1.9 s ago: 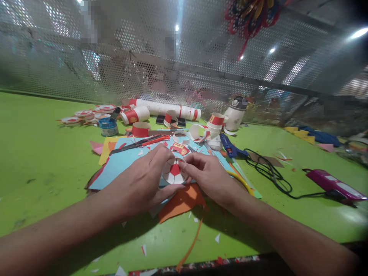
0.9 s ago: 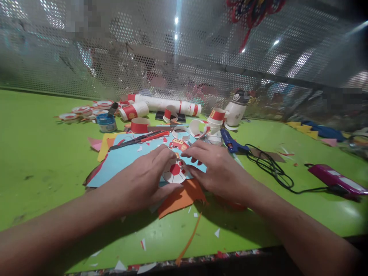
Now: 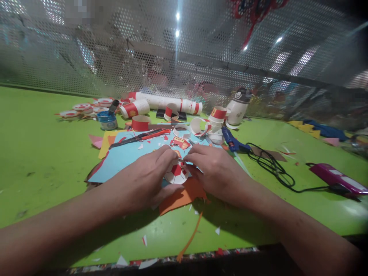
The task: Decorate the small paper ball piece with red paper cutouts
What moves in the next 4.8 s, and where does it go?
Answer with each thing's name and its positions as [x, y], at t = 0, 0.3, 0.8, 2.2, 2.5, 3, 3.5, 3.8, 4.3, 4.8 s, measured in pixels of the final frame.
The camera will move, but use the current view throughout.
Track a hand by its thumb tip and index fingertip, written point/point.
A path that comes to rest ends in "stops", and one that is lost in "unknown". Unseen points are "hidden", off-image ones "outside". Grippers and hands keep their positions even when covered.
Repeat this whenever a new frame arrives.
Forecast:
round white and red paper ball piece: [177, 171] [176, 171] [175, 166] [171, 175] [171, 175] [171, 177] [171, 176] [172, 175] stops
left hand: [178, 184]/[176, 172] [178, 184]/[175, 172] [179, 179]/[171, 167] [184, 165]/[178, 153] [181, 165]/[178, 153] [179, 165]/[177, 155] [181, 165]/[177, 158] [180, 167]/[178, 157] [176, 164]/[177, 153] [180, 162]/[178, 155]
right hand: [187, 165]/[185, 167] [187, 164]/[185, 166] [187, 157]/[183, 161] [173, 169]/[175, 164] [173, 171]/[175, 163] [172, 172]/[174, 164] [174, 170]/[175, 163] [174, 169]/[176, 161] stops

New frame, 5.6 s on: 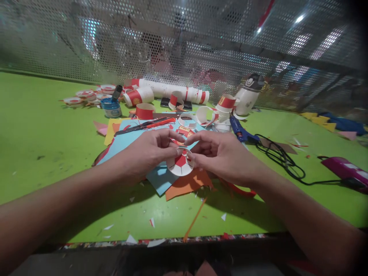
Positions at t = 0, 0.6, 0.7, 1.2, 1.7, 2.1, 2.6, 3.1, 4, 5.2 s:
round white and red paper ball piece: [181, 162] [181, 163] [182, 163] [182, 163] [181, 163] [181, 162] [181, 163] [181, 162] [177, 162] [172, 163]
left hand: [189, 151]/[186, 146] [189, 153]/[186, 148] [189, 153]/[186, 148] [189, 154]/[187, 147] [189, 153]/[186, 146] [190, 154]/[187, 146] [190, 154]/[187, 148] [187, 155]/[187, 147] [185, 156]/[184, 143] [174, 159]/[180, 145]
right hand: [186, 159]/[184, 151] [187, 157]/[184, 155] [187, 157]/[185, 154] [186, 157]/[184, 155] [185, 155]/[184, 155] [187, 156]/[185, 156] [186, 155]/[184, 157] [185, 157]/[184, 157] [187, 154]/[187, 161] [183, 155]/[182, 158]

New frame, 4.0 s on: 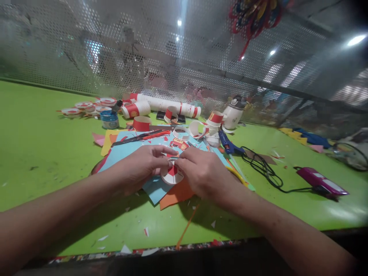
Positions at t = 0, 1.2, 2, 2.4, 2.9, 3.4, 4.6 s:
left hand: [180, 166]/[179, 154] [170, 169]/[175, 156] [170, 167]/[176, 156] [174, 165]/[178, 154] [179, 165]/[179, 155] [180, 164]/[179, 157] [176, 169]/[179, 156]
right hand: [182, 164]/[181, 171] [178, 165]/[177, 168] [178, 164]/[176, 168] [184, 160]/[181, 162] [183, 165]/[181, 169] [180, 166]/[181, 170] [182, 165]/[175, 165]

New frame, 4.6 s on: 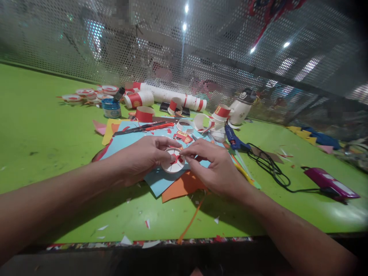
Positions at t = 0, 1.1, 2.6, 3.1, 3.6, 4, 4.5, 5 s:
round white and red paper ball piece: [173, 160] [174, 162] [169, 155] stops
blue hot glue gun: [234, 140] [234, 140] [232, 139] [264, 115] [246, 127] [215, 150] [210, 153] [210, 151]
white paper cup ring: [218, 134] [218, 134] [218, 134] [234, 130] stops
left hand: [180, 162]/[183, 149] [185, 160]/[185, 150] [183, 153]/[184, 145] [180, 153]/[179, 144] stops
right hand: [187, 158]/[179, 158] [184, 155]/[182, 145] [233, 147]/[233, 144] [253, 121]/[248, 123] [235, 143]/[226, 139] [216, 164]/[208, 170] [210, 165]/[211, 175] [210, 164]/[212, 174]

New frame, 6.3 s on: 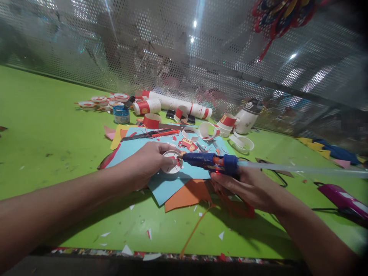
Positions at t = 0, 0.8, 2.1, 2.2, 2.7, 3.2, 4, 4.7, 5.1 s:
right hand: [211, 175]/[217, 188] [213, 176]/[217, 189] [212, 175]/[217, 187] [212, 175]/[217, 188] [212, 175]/[218, 189] [212, 176]/[219, 192] [212, 175]/[218, 190] [219, 175]/[220, 186] [218, 173]/[219, 185]

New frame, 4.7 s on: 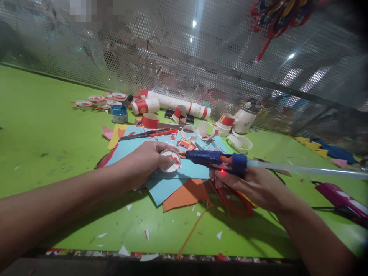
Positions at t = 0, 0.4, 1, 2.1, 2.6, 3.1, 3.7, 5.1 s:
round white and red paper ball piece: [169, 160] [169, 160] hidden [171, 161] [173, 162] [173, 165] [173, 169] [173, 171]
blue hot glue gun: [219, 161] [215, 160] [244, 144] hidden [232, 154] stops
right hand: [217, 174]/[218, 186] [216, 172]/[217, 185] [241, 152]/[241, 146] [208, 155]/[201, 155] [186, 163]/[187, 165] [188, 163]/[190, 167] [186, 168]/[189, 172] [189, 171]/[182, 174]

